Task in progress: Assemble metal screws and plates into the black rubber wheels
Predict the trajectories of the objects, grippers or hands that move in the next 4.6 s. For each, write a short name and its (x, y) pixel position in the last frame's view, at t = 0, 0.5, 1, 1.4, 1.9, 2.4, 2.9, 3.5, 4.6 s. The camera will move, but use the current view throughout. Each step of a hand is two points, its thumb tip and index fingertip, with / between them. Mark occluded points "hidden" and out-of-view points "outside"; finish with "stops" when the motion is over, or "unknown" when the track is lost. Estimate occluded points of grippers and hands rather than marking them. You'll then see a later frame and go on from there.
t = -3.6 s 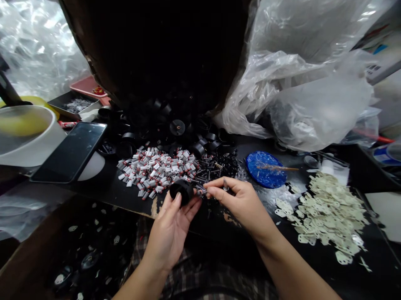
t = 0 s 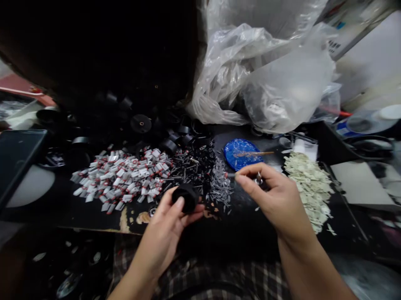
black rubber wheel: (185, 198) (186, 199) (187, 200) (193, 202) (195, 211) (197, 234) (176, 213) (180, 210) (186, 223)
grey plastic insert with red end: (230, 175) (245, 152) (243, 163) (214, 193) (210, 207) hidden hidden hidden hidden
small metal hand tool: (259, 178) (264, 173) (269, 169) (242, 194) (236, 220) (230, 228) (212, 205) (214, 214) (221, 236)
right hand: (237, 174)/(238, 177) (248, 153)/(248, 154) (248, 162)/(248, 167) (220, 193)/(219, 194) (218, 211)/(215, 208) (208, 235)/(211, 242) (205, 199)/(206, 202) (198, 209)/(197, 208) (203, 228)/(198, 229)

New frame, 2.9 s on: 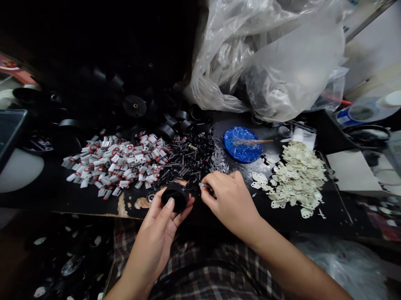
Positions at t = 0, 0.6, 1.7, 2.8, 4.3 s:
black rubber wheel: (175, 197) (178, 194) (185, 207) (176, 199) (200, 195)
small metal hand tool: (211, 191) (214, 198) (221, 218) (215, 190) (214, 204)
left hand: (172, 196)/(177, 187) (176, 193)/(178, 186) (182, 202)/(187, 196) (171, 204)/(172, 191) (200, 207)/(197, 193)
right hand: (204, 185)/(204, 188) (197, 194)/(196, 193) (203, 210)/(198, 212) (210, 193)/(205, 192) (203, 197)/(201, 203)

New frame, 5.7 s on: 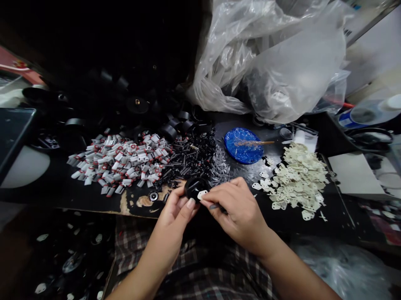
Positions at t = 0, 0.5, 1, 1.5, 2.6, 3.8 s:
black rubber wheel: (195, 189) (199, 195) (123, 237) hidden hidden hidden
small metal hand tool: (216, 207) (215, 218) (212, 250) (208, 217) hidden (184, 175)
left hand: (193, 196)/(192, 187) (197, 199)/(192, 196) (120, 240)/(119, 230) (124, 138)/(125, 136) (131, 183)/(131, 172) (137, 184)/(137, 175)
right hand: (209, 201)/(204, 203) (209, 206)/(201, 209) (186, 233)/(180, 237) (192, 219)/(187, 225) (160, 171)/(161, 170) (177, 176)/(175, 178)

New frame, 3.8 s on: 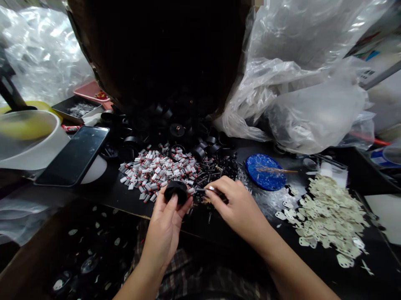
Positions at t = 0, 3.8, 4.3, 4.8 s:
black rubber wheel: (175, 193) hidden hidden (260, 228)
grey plastic insert with red end: (199, 191) outside outside (384, 227)
right hand: (208, 191)/(205, 192) outside outside outside/(375, 244)

